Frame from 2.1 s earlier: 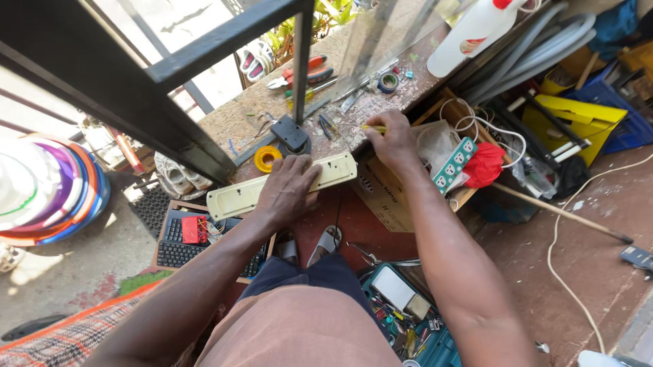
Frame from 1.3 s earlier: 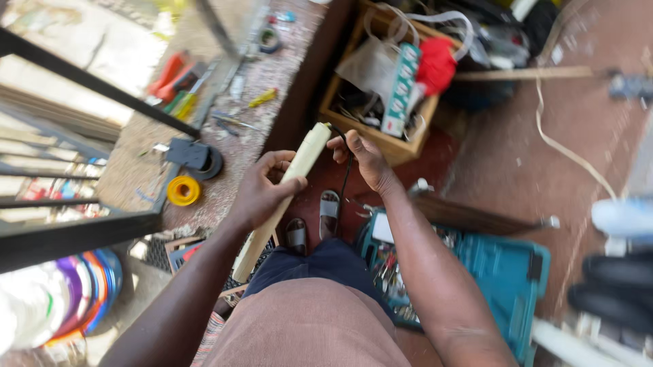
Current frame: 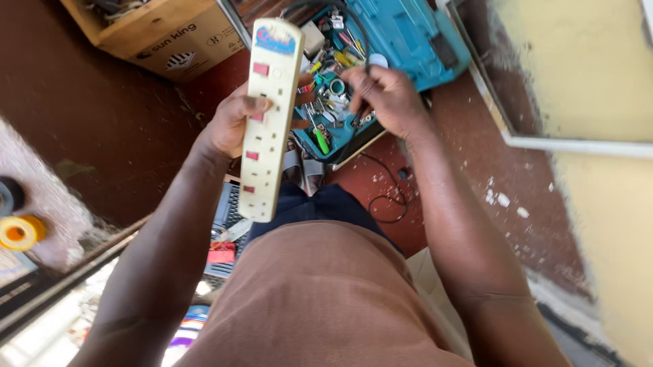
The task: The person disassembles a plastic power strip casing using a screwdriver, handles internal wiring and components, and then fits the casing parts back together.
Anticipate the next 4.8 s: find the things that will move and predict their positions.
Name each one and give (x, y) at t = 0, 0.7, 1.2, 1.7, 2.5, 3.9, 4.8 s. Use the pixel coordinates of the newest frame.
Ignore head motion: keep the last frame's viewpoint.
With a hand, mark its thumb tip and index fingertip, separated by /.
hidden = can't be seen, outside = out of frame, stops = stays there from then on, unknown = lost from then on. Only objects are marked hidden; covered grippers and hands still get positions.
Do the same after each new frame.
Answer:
cream power strip with black cord: (268, 120) (382, 112) (362, 130) (409, 138) (455, 155) (383, 154) (324, 169)
left hand: (267, 112)/(296, 79) (390, 87)/(404, 85) (385, 90)/(391, 104) (380, 120)/(366, 122) (372, 155)/(378, 123) (323, 174)/(326, 122) (275, 174)/(273, 159)
right hand: (358, 78)/(347, 80) (402, 134)/(401, 109) (401, 134)/(384, 125) (409, 146)/(394, 143) (433, 164)/(423, 152) (366, 166)/(360, 150) (341, 195)/(336, 204)

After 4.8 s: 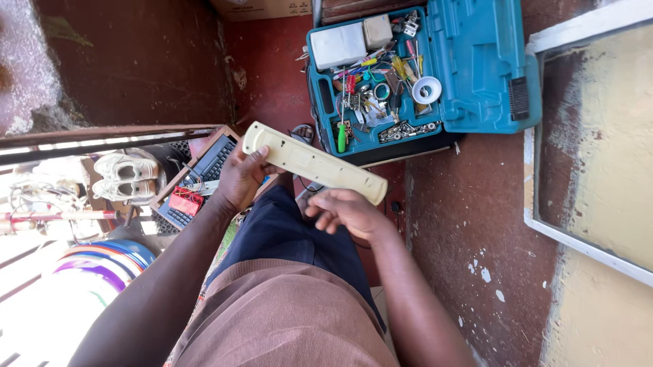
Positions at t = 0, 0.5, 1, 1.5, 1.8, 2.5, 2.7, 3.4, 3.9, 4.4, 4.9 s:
cream power strip with black cord: (314, 164) (294, 172) (303, 173) (303, 175) (304, 176) (305, 175) (306, 173) (311, 171) (312, 172) (309, 167) (299, 148)
left hand: (263, 148)/(268, 135) (254, 140)/(263, 131) (270, 138)/(277, 130) (273, 139)/(278, 132) (275, 140)/(281, 134) (282, 135)/(286, 130) (283, 135)/(288, 129) (288, 132)/(292, 124) (290, 132)/(294, 126) (286, 125)/(291, 116) (264, 106)/(269, 94)
right hand: (322, 196)/(314, 205) (359, 144)/(357, 139) (350, 138)/(353, 129) (348, 147)/(349, 138) (344, 148)/(344, 138) (348, 144)/(346, 140) (348, 141)/(347, 144) (345, 138)/(344, 140) (343, 136)/(343, 140) (340, 138)/(342, 138) (354, 131)/(353, 132)

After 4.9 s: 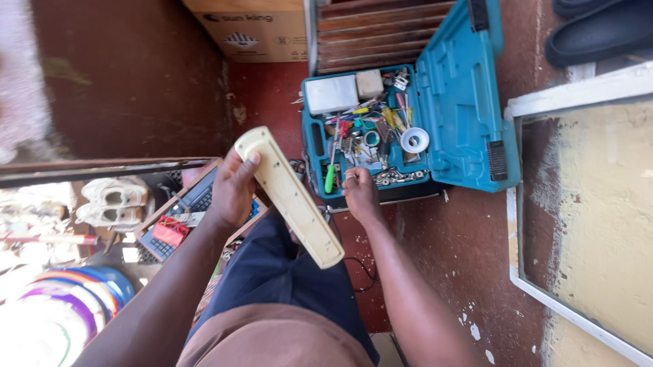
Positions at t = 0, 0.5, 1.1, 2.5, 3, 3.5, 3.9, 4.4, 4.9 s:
cream power strip with black cord: (289, 197) (152, 67) outside outside outside outside outside outside outside
left hand: (256, 154)/(262, 139) outside outside outside outside outside outside outside outside
right hand: (347, 172)/(346, 172) (281, 117)/(277, 119) outside outside outside outside outside outside outside

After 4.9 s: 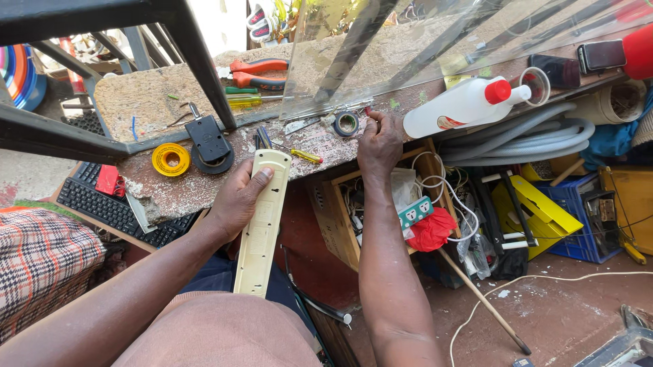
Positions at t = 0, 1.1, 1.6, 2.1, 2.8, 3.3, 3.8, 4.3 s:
cream power strip with black cord: (261, 224) (257, 220) (253, 226) (230, 233) (235, 238) (219, 254) (217, 306) (210, 336)
left hand: (269, 169)/(276, 166) (264, 167)/(269, 164) (265, 173)/(272, 173) (247, 182)/(258, 179) (251, 198)/(266, 188) (247, 213)/(261, 208) (251, 280)/(269, 276) (250, 309)/(264, 305)
right hand: (371, 118)/(371, 116) (356, 122)/(357, 118) (310, 143)/(312, 139) (313, 138)/(315, 132) (277, 201)/(284, 184) (263, 223)/(276, 208) (251, 322)/(253, 314) (267, 346)/(272, 346)

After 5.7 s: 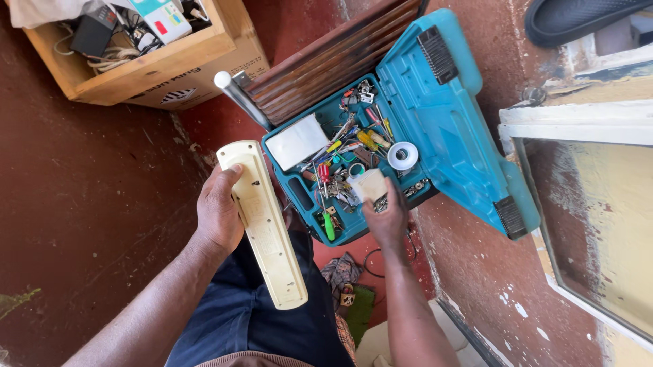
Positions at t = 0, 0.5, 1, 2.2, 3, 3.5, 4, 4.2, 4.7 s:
cream power strip with black cord: (262, 224) (265, 222) (265, 223) (263, 216) stops
small beige square box: (369, 186) (355, 190) stops
white round lamp holder: (403, 156) (403, 156) (403, 156) (403, 156) (403, 156) (403, 156) (403, 156) (403, 156) (381, 165)
screwdriver with translucent yellow handle: (366, 140) (366, 140) hidden hidden hidden (342, 159) (399, 160) (365, 163) (364, 152)
left hand: (237, 170)/(250, 157) (240, 169)/(252, 157) (239, 168)/(253, 156) (239, 163)/(253, 150) (244, 164)/(258, 150) (246, 162)/(260, 147) (248, 158)/(260, 144) (249, 160)/(262, 147) (245, 159)/(257, 142)
right hand: (370, 199)/(389, 176) (382, 169)/(385, 162) (372, 129)/(375, 115) (348, 165)/(340, 146) (346, 159)/(342, 146) (341, 160)/(343, 147) (383, 161)/(392, 151) (360, 162)/(366, 152) (353, 164)/(358, 162)

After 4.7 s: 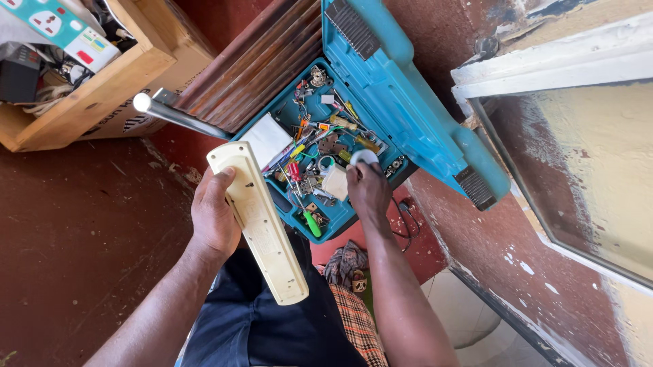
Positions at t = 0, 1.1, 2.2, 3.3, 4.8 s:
white round lamp holder: (364, 159) (366, 146) (377, 169) (325, 169) (325, 169)
left hand: (229, 171)/(242, 155) (235, 170)/(245, 152) (242, 167)/(254, 151) (249, 165)/(257, 147) (238, 166)/(253, 151)
right hand: (349, 165)/(355, 163) (325, 143)/(322, 127) (387, 171)/(386, 157) (365, 158)/(358, 155) (386, 153)/(386, 156)

